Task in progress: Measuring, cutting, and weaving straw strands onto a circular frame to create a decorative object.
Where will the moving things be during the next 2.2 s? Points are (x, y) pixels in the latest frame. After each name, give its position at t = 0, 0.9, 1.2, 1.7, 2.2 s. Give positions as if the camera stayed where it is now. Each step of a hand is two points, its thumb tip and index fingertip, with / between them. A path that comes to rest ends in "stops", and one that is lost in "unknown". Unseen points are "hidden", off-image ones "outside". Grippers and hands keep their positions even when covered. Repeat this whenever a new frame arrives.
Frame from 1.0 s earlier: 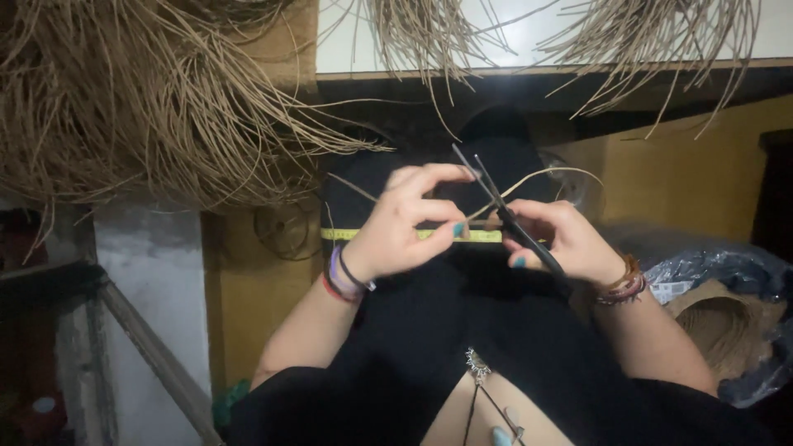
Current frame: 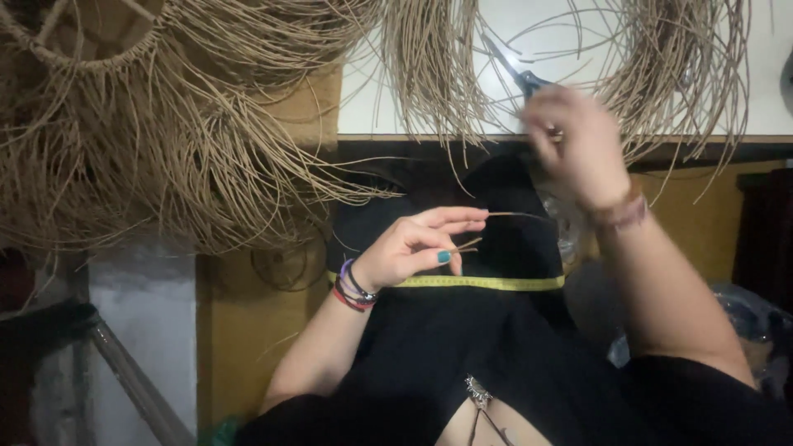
small bunch of straw strands: (466, 245) (467, 195) (476, 198) (445, 200) (471, 247)
left hand: (445, 262)/(456, 272) (465, 208)/(486, 198) (476, 215)/(494, 215) (339, 147)/(347, 141) (444, 222)/(436, 172)
right hand: (530, 124)/(524, 119) (480, 222)/(470, 220) (480, 224)/(472, 217) (517, 231)/(510, 228) (501, 253)/(498, 247)

